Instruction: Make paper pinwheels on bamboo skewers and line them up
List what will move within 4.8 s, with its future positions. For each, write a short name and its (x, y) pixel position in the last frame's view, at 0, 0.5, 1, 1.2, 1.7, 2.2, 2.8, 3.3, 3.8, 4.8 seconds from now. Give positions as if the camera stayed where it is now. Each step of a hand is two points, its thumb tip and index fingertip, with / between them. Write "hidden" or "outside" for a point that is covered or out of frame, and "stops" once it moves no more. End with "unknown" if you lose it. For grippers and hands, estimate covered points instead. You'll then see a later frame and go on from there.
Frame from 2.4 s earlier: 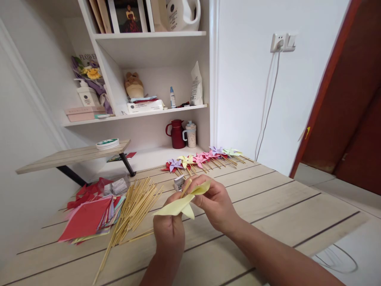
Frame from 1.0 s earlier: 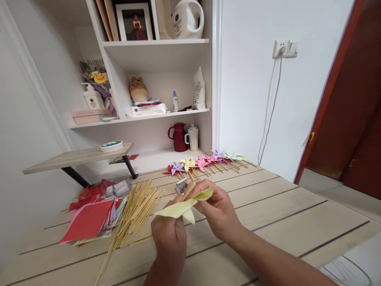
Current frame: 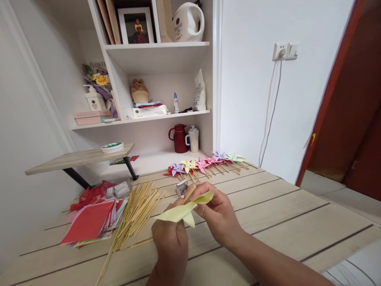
yellow paper pinwheel on a bamboo skewer: (186, 209) (186, 210) (186, 207) (186, 206) (187, 209) (187, 215) (189, 212) (186, 204) (167, 184) (173, 175)
left hand: (181, 211)/(188, 199) (176, 212)/(183, 196) (177, 210)/(184, 200) (179, 210)/(186, 200) (181, 210)/(186, 203) (182, 212)/(185, 202) (183, 210)/(188, 202) (179, 203)/(183, 193) (172, 190)/(176, 192) (182, 196)/(186, 193)
right hand: (193, 204)/(192, 202) (192, 203)/(193, 203) (193, 203)/(194, 202) (192, 202)/(192, 202) (194, 204)/(195, 200) (194, 208)/(194, 197) (197, 203)/(195, 201) (192, 205)/(198, 176) (189, 187)/(190, 175) (172, 212)/(179, 216)

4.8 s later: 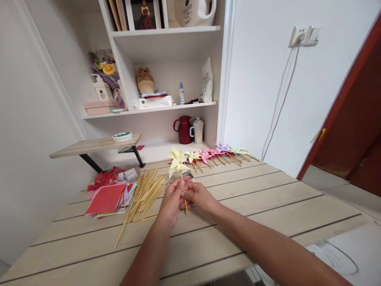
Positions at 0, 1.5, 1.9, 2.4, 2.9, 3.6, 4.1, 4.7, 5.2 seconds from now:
yellow paper pinwheel on a bamboo skewer: (179, 163) (204, 173) (206, 175) (206, 175) (201, 173) (195, 173) (201, 176) (198, 171) (194, 168)
left hand: (186, 181)/(189, 179) (202, 191)/(202, 198) (202, 192)/(202, 200) (202, 192)/(202, 200) (199, 190)/(200, 198) (195, 189)/(197, 195) (198, 193)/(200, 200) (195, 189)/(197, 195) (193, 186)/(195, 192)
right hand: (177, 193)/(183, 197) (218, 151)/(210, 156) (210, 157)/(210, 164) (211, 159)/(214, 166) (219, 152)/(216, 157) (210, 157)/(208, 160) (206, 162)/(211, 169) (206, 165)/(212, 170) (203, 168)/(210, 173)

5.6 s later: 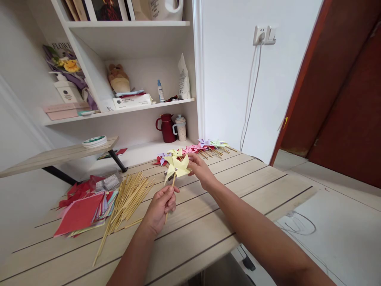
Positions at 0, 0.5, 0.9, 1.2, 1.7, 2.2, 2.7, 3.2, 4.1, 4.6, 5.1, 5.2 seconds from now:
yellow paper pinwheel on a bamboo skewer: (177, 168) (169, 166) (166, 166) (166, 166) (166, 166) (166, 167) (165, 167) (164, 166) (160, 166) (149, 167) (142, 168) (142, 168)
left hand: (175, 186)/(177, 193) (169, 183)/(173, 188) (168, 182)/(172, 185) (169, 183)/(173, 185) (168, 182)/(172, 185) (167, 182)/(172, 186) (167, 183)/(172, 186) (166, 183)/(171, 185) (163, 182)/(168, 183) (158, 181)/(160, 182) (154, 181)/(156, 181) (154, 180)/(156, 181)
right hand: (184, 162)/(182, 159) (180, 164)/(181, 166) (175, 172)/(176, 169) (175, 172)/(177, 172) (182, 164)/(181, 158) (180, 165)/(179, 161) (181, 165)/(179, 161) (183, 162)/(182, 155) (181, 163)/(181, 158) (185, 161)/(184, 159) (160, 197)/(161, 197) (160, 195)/(161, 195)

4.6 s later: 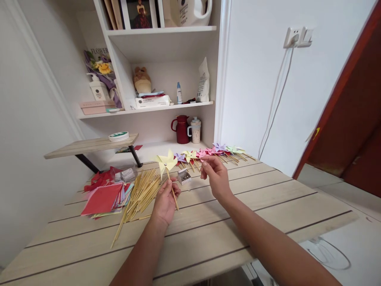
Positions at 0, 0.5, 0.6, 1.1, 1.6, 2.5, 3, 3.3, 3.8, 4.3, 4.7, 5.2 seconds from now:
yellow paper pinwheel on a bamboo skewer: (166, 164) (160, 164) (160, 164) (166, 163) (169, 163) (171, 160) (167, 165) (165, 169) (162, 171) (160, 172) (159, 173) (164, 174)
left hand: (173, 178)/(175, 180) (170, 178)/(171, 178) (170, 177)/(171, 178) (173, 179)/(175, 179) (174, 180)/(177, 180) (168, 176)/(160, 171) (158, 176)/(158, 178) (144, 174)/(153, 173) (156, 175)/(159, 178) (154, 174)/(159, 173) (158, 174)/(160, 177) (161, 175)/(163, 184)
right hand: (203, 162)/(202, 160) (174, 195)/(175, 195) (175, 193)/(175, 192) (171, 200)/(176, 200) (171, 202)/(178, 204) (176, 197)/(181, 201) (176, 203)/(181, 205) (178, 204)/(183, 207) (177, 207)/(182, 211) (176, 210)/(181, 212) (176, 213)/(181, 214) (184, 179)/(185, 162)

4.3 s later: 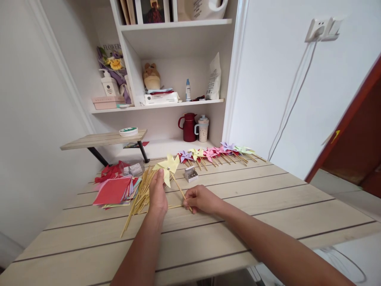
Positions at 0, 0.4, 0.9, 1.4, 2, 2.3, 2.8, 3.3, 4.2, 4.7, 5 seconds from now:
yellow paper pinwheel on a bamboo skewer: (168, 168) (167, 169) (172, 170) (180, 171) (175, 171) (177, 169) (204, 148) (201, 151) (192, 161) (186, 161) (187, 160)
left hand: (162, 169)/(167, 169) (167, 170)/(168, 172) (170, 171)/(171, 179) (179, 174)/(180, 182) (172, 172)/(173, 183) (171, 171)/(176, 180) (172, 172)/(181, 173) (186, 177)/(192, 182) (180, 175)/(186, 177) (187, 176)/(193, 178) (195, 184)/(197, 174)
right hand: (183, 206)/(188, 208) (183, 208)/(188, 210) (192, 176)/(193, 159) (189, 178)/(191, 178) (179, 189)/(177, 189) (177, 196)/(182, 204) (200, 168)/(201, 175) (196, 171)/(196, 179) (192, 178)/(195, 187) (184, 185)/(187, 193) (184, 184)/(184, 194)

